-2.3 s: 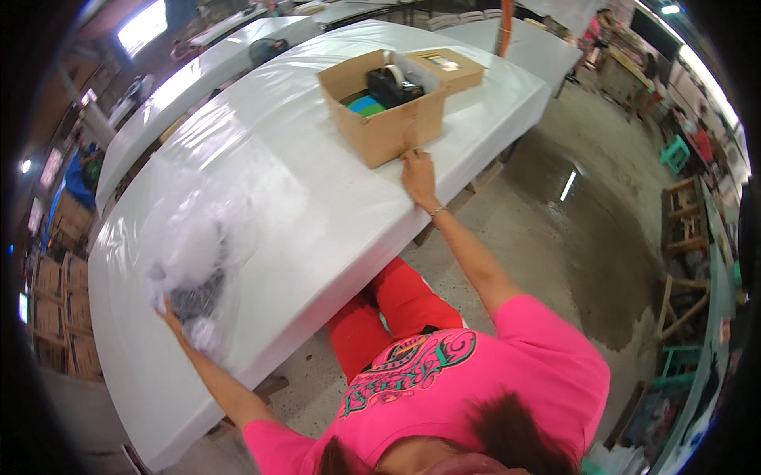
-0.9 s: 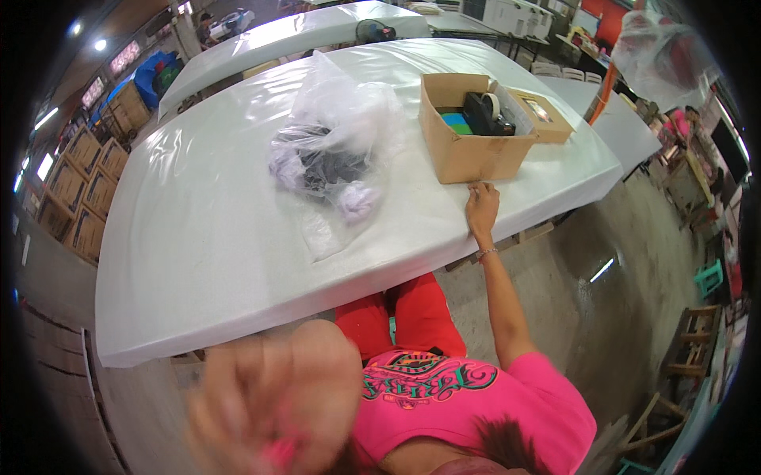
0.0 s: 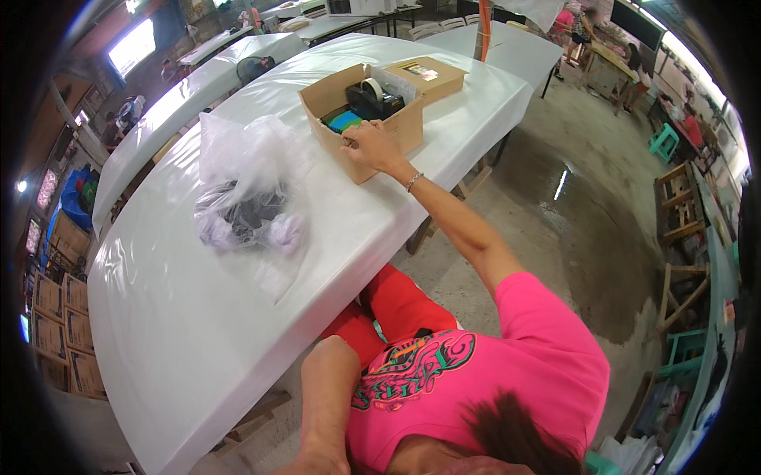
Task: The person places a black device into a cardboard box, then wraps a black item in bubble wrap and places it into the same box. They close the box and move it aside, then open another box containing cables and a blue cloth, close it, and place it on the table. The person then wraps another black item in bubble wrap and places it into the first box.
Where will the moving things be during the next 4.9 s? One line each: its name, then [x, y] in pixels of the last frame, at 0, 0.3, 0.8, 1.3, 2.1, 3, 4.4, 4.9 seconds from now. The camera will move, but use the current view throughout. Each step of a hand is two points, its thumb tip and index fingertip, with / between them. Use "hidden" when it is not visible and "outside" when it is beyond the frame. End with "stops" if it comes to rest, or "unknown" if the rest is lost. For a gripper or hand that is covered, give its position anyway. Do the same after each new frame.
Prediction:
open cardboard box of tools: [363, 119] [359, 129] [347, 158] [345, 176] stops
blue-handled cutting pliers: hidden hidden [344, 181] [344, 181] hidden [298, 185] [313, 123] [298, 118]
blue-handled cutting pliers: hidden hidden hidden [343, 199] hidden [317, 177] [331, 121] [343, 94]
right hand: [343, 150]/[345, 141] [343, 170]/[345, 161] [327, 221]/[328, 213] [325, 138]/[326, 135] [341, 208]/[327, 193] [307, 169]/[307, 164] [336, 122]/[333, 135] [354, 101]/[348, 103]

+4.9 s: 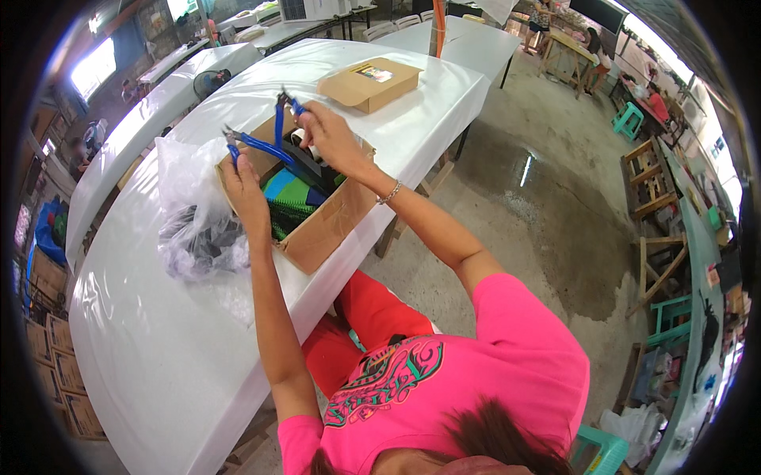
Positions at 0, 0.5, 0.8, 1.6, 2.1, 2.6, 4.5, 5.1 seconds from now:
blue-handled cutting pliers: [241, 144] [256, 166] [243, 164] [215, 173] [206, 192] [210, 187] [285, 199] [285, 199]
blue-handled cutting pliers: [288, 110] [259, 134] [252, 141] [223, 163] [209, 184] [213, 182] hidden hidden
left hand: [243, 157]/[248, 152] [252, 153]/[264, 148] [249, 153]/[256, 145] [225, 164]/[212, 166] [213, 179]/[206, 181] [215, 177]/[208, 178] [262, 156]/[256, 153] [238, 168]/[242, 155]
right hand: [302, 115]/[297, 117] [275, 151]/[267, 147] [275, 144]/[271, 134] [280, 230]/[272, 212] [282, 174]/[257, 158] [288, 193]/[270, 177] [296, 184]/[294, 178] [259, 129]/[270, 130]

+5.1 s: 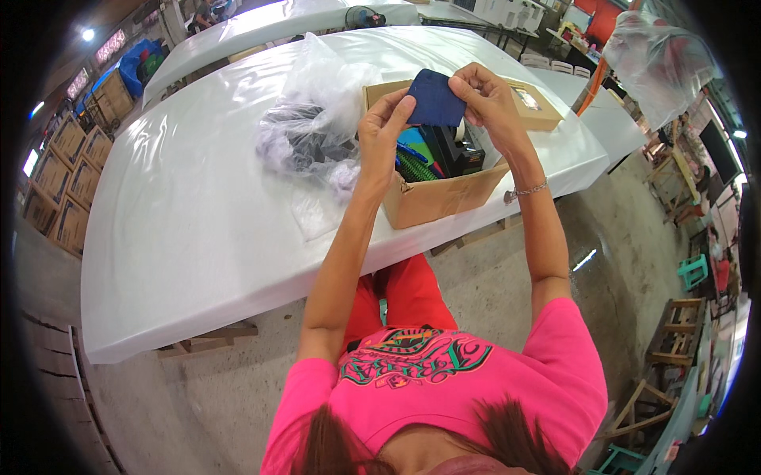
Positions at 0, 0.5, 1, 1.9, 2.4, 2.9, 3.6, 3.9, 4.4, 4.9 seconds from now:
clear plastic bag of black pieces: [309, 128] [309, 128] [309, 128] [311, 140] [279, 161] [282, 149] [286, 156] [247, 162] [265, 214] [332, 229]
dark blue cloth piece: [435, 100] [421, 115] [437, 96] hidden hidden hidden hidden hidden hidden hidden
left hand: [409, 99]/[414, 92] [401, 117]/[410, 111] [391, 137]/[390, 118] [292, 98]/[282, 93] [192, 127]/[183, 133] [206, 195]/[199, 163] [317, 257]/[318, 195] [223, 206]/[183, 152] [260, 194]/[262, 134] [351, 254]/[352, 206]
right hand: [451, 80]/[454, 88] [445, 96]/[427, 102] [442, 86]/[438, 81] [334, 124]/[336, 61] [304, 88]/[311, 85] outside [311, 101]/[293, 51] [325, 155]/[308, 131] [367, 225]/[347, 216] [336, 246]/[320, 234]

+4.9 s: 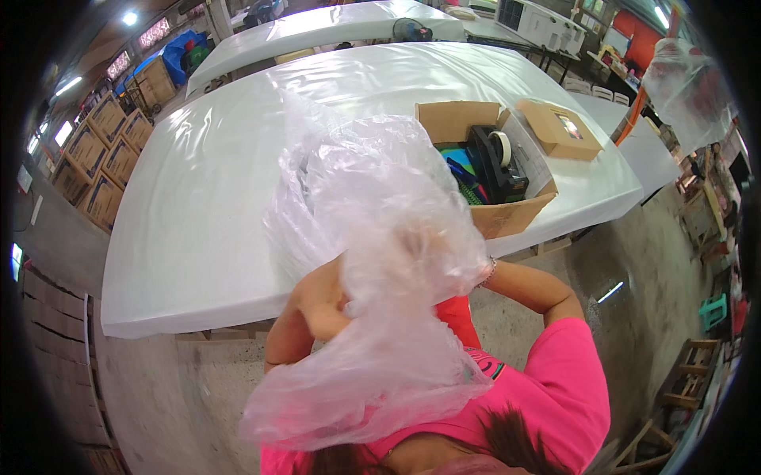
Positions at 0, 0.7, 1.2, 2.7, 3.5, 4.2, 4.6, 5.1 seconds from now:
clear plastic bag of black pieces: [375, 243] [384, 211] [368, 227] [338, 213] [324, 216] [330, 226] [335, 233] [334, 221]
left hand: [395, 271]/[399, 224] [211, 234]/[199, 200] [318, 192]/[320, 175] [288, 188]/[283, 183] [232, 195]/[227, 191] [367, 277]/[378, 261] [327, 208]/[326, 175] [314, 146]/[310, 123]
right hand: [378, 261]/[363, 247] [511, 140]/[489, 121] [439, 172]/[430, 120] [395, 184]/[381, 183] [391, 178]/[384, 170] [375, 211]/[377, 205] [378, 235]/[376, 211] [387, 232]/[383, 212]

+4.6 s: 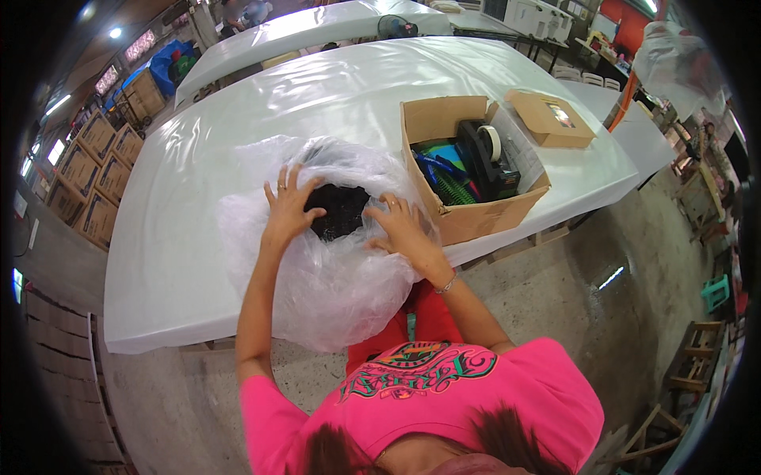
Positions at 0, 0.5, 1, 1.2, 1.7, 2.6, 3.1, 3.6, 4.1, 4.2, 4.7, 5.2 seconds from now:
clear plastic bag of black pieces: [329, 237] [328, 225] [323, 223] [324, 225] [325, 227] [325, 227] [325, 228] [319, 234] [322, 226] [319, 229] stops
left hand: [320, 212]/[318, 179] [305, 150]/[300, 127] [302, 226]/[286, 182] [296, 219]/[283, 183] [329, 214]/[317, 178] [329, 200]/[330, 189] [309, 191]/[312, 182] [278, 187]/[286, 174] [275, 187]/[276, 170] [272, 192]/[271, 176] [292, 176]/[293, 154] [290, 189]/[289, 181]
right hand: [373, 237]/[370, 213] [382, 234]/[376, 214] [369, 185]/[384, 172] [366, 194]/[378, 173] [362, 204]/[359, 179] [365, 208]/[363, 192] [368, 208]/[366, 193] [358, 196]/[360, 180] [318, 205]/[319, 176] [321, 203]/[322, 175] stops

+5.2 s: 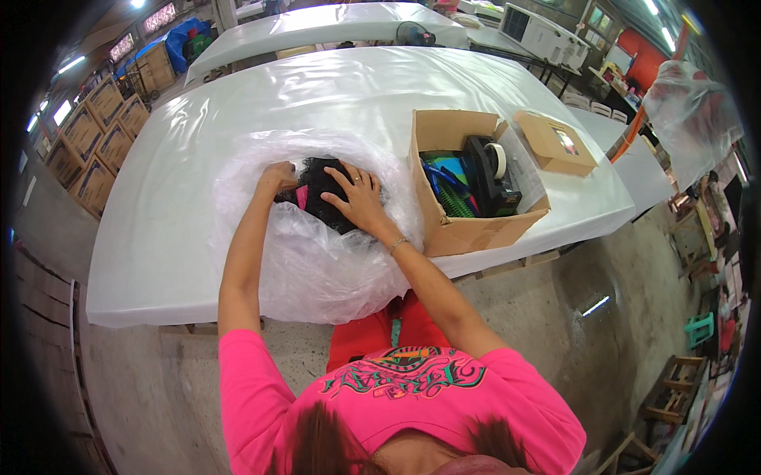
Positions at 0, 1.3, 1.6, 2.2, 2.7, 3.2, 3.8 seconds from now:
left hand: [292, 181]/[292, 173] [308, 173]/[298, 179] [306, 174]/[297, 175] [335, 180]/[313, 170] [338, 192]/[324, 164] [341, 189]/[335, 155] [333, 190]/[330, 167]

